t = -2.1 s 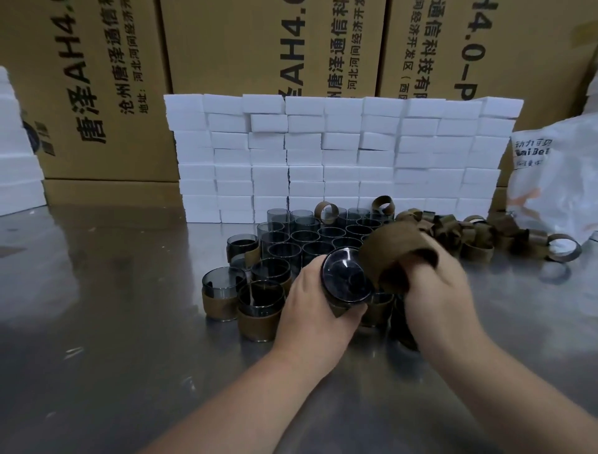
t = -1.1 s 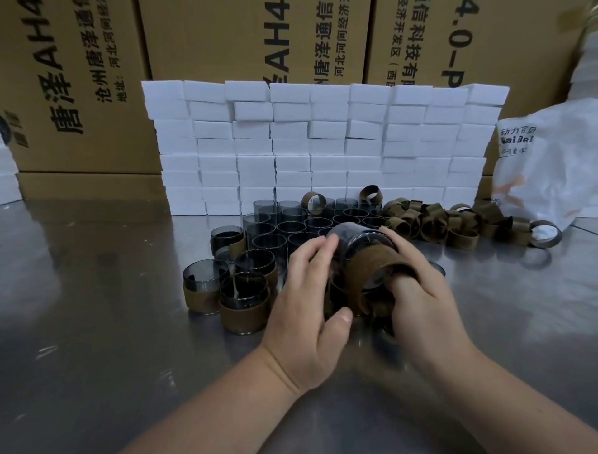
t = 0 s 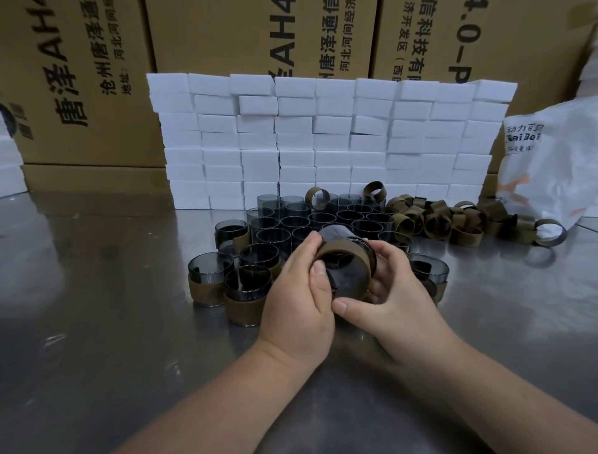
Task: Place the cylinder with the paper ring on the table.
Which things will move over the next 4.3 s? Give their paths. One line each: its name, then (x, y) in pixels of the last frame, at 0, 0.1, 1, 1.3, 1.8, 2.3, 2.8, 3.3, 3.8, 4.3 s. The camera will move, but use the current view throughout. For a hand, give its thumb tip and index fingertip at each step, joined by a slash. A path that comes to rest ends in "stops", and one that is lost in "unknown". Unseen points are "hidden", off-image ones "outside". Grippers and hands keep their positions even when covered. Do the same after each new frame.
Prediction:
smoky black glass cylinder: (344, 260) (343, 261) (344, 251) (343, 252) (341, 256) (338, 258) (348, 251) (346, 255) (361, 297) (364, 309)
brown paper ring: (344, 267) (342, 266) (346, 259) (345, 259) (343, 259) (338, 256) (348, 249) (346, 253) (361, 289) (364, 305)
left hand: (318, 260)/(319, 228) (317, 259)/(320, 230) (319, 249)/(321, 228) (319, 248)/(319, 231) (334, 253)/(308, 213) (317, 240)/(347, 245) (327, 241)/(345, 242) (320, 244)/(341, 238) (344, 261)/(349, 284) (356, 278)/(337, 299)
right hand: (327, 316)/(355, 243) (328, 311)/(350, 239) (352, 289)/(363, 230) (355, 286)/(372, 224) (358, 280)/(374, 227) (361, 272)/(355, 232) (374, 259)/(353, 238) (370, 261)/(350, 237) (373, 262)/(343, 268) (375, 277)/(377, 301)

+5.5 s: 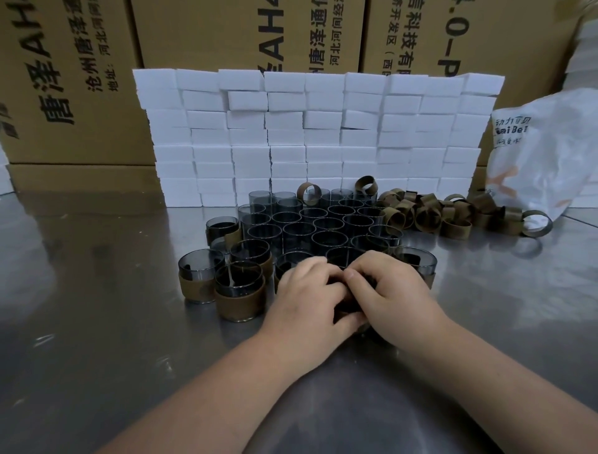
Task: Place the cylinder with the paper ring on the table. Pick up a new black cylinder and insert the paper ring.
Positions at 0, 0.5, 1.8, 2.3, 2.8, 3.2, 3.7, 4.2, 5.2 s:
smoky black glass cylinder: (344, 298) (323, 280) (327, 284) stops
brown paper ring: (346, 309) (327, 291) stops
smoky black glass cylinder: (330, 242) (330, 242) (330, 242) (330, 242) (330, 242) (329, 239) (335, 212) (328, 254) (315, 250)
brown paper ring: hidden hidden (423, 219) (429, 223) (366, 188) (306, 204) (360, 137) (393, 208) (368, 272)
left hand: (369, 308)/(358, 284) (327, 281)/(325, 246) (356, 304)/(356, 255) (356, 301)/(351, 255) (355, 297)/(348, 254) (354, 297)/(347, 252) (346, 275)/(324, 230) (351, 285)/(309, 224) (340, 270)/(293, 215)
right hand: (343, 269)/(338, 282) (373, 242)/(368, 259) (434, 235)/(428, 217) (448, 230)/(442, 230) (373, 203)/(376, 209) (317, 244)/(314, 221) (340, 191)/(348, 153) (368, 234)/(380, 226) (362, 249)/(356, 226)

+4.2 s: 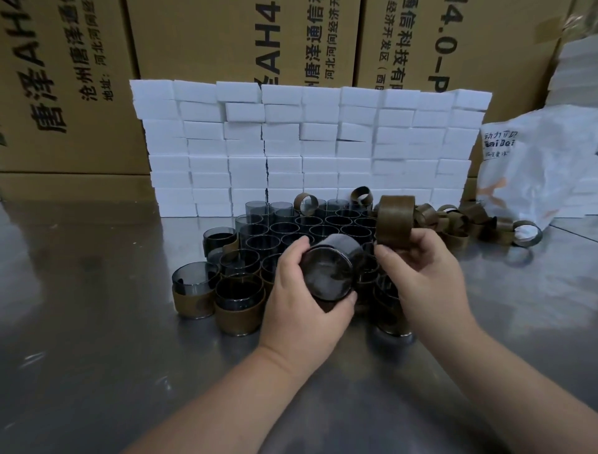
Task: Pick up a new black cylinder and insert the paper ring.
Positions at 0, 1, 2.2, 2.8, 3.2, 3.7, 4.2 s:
smoky black glass cylinder: (332, 267) (319, 262) (343, 255) (349, 255) (346, 260) (340, 265) (340, 269)
brown paper ring: (395, 221) (372, 285) (345, 270) (350, 266) (346, 263) (339, 266) (339, 269)
left hand: (354, 297)/(311, 236) (343, 282)/(295, 227) (328, 278)/(317, 231) (332, 264)/(321, 231) (330, 258)/(322, 235) (327, 260)/(317, 230) (315, 250)/(352, 261)
right hand: (371, 246)/(383, 238) (366, 262)/(361, 239) (342, 297)/(349, 250) (353, 298)/(363, 241) (355, 291)/(356, 250) (357, 292)/(360, 243) (363, 271)/(342, 254)

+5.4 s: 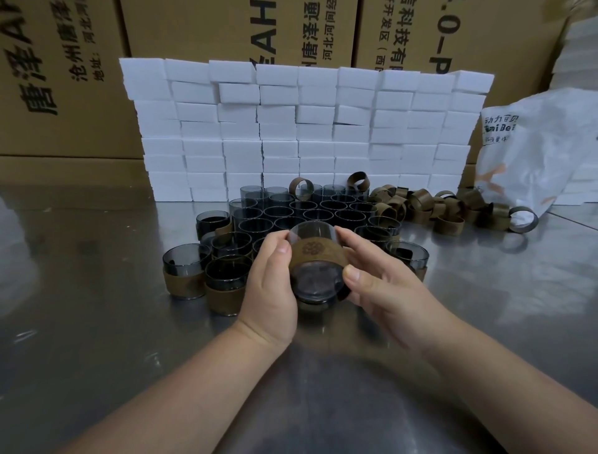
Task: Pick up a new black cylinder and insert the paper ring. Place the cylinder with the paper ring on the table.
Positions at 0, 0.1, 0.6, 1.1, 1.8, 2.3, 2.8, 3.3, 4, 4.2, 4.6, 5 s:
smoky black glass cylinder: (317, 263) (317, 263) (320, 267) (326, 269) (331, 281) (330, 287) (332, 289) (332, 290) (353, 243) (350, 225) (328, 209) (312, 223)
brown paper ring: (317, 255) (317, 255) (319, 255) (326, 258) (332, 279) (331, 282) (334, 283) (334, 284) (345, 247) (344, 231) (320, 215) (307, 227)
left hand: (284, 239)/(314, 236) (284, 240)/(313, 238) (293, 240)/(310, 252) (302, 243)/(312, 257) (331, 275)/(324, 269) (329, 273)/(314, 277) (332, 272)/(314, 279) (330, 273)/(313, 282) (330, 273)/(326, 247) (331, 278)/(326, 252) (327, 277)/(323, 260) (325, 277)/(323, 263)
right hand: (336, 276)/(324, 231) (337, 275)/(325, 232) (340, 270)/(322, 236) (346, 274)/(326, 240) (340, 294)/(323, 252) (335, 294)/(321, 251) (337, 295)/(324, 253) (338, 293)/(324, 255) (350, 254)/(356, 264) (351, 231)/(346, 240) (322, 207)/(332, 229) (310, 224)/(331, 241)

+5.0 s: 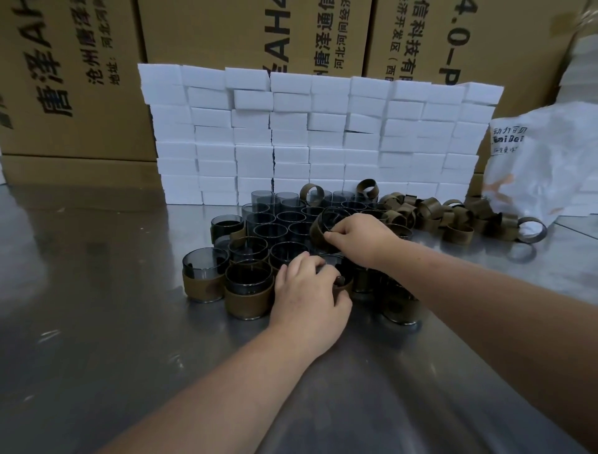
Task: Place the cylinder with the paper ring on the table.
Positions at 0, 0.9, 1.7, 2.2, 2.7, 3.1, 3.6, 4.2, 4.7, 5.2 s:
smoky black glass cylinder: (330, 230) (339, 249) (339, 249) hidden hidden hidden hidden hidden hidden hidden
smoky black glass cylinder: (303, 235) (303, 236) (327, 201) (331, 253) (338, 259) (338, 259) (338, 260) (339, 261) (333, 255) (346, 251)
brown paper ring: hidden hidden hidden hidden hidden hidden (394, 221) (416, 189) (364, 242) (371, 271)
left hand: (342, 283)/(339, 269) (331, 274)/(343, 246) (342, 266)/(297, 221) (353, 275)/(313, 231) (364, 283)/(329, 235) (363, 284)/(332, 240) (365, 282)/(329, 237) (363, 281)/(329, 238) (356, 274)/(318, 231) (354, 281)/(334, 213)
right hand: (325, 230)/(347, 248) (319, 220)/(301, 215) (345, 186)/(337, 194) (371, 212)/(361, 220) (441, 231)/(420, 216) (397, 225)/(400, 233) (382, 214)/(385, 220) (408, 183)/(414, 176) (369, 240)/(373, 215) (377, 263)/(355, 229)

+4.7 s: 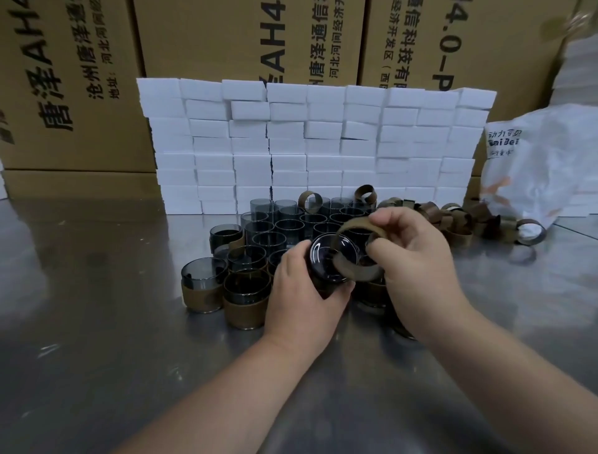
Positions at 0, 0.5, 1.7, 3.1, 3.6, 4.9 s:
smoky black glass cylinder: (331, 262) (343, 258) (353, 255) (344, 253) stops
brown paper ring: (360, 249) (367, 278) (356, 268) (345, 256) stops
left hand: (354, 281)/(315, 239) (352, 288)/(331, 221) (338, 281)/(335, 227) (325, 260)/(318, 224) (313, 256)/(314, 228) (321, 250)/(321, 224)
right hand: (365, 248)/(368, 222) (374, 269)/(350, 237) (358, 272)/(360, 231) (364, 255)/(364, 218) (329, 290)/(352, 228) (353, 272)/(368, 232)

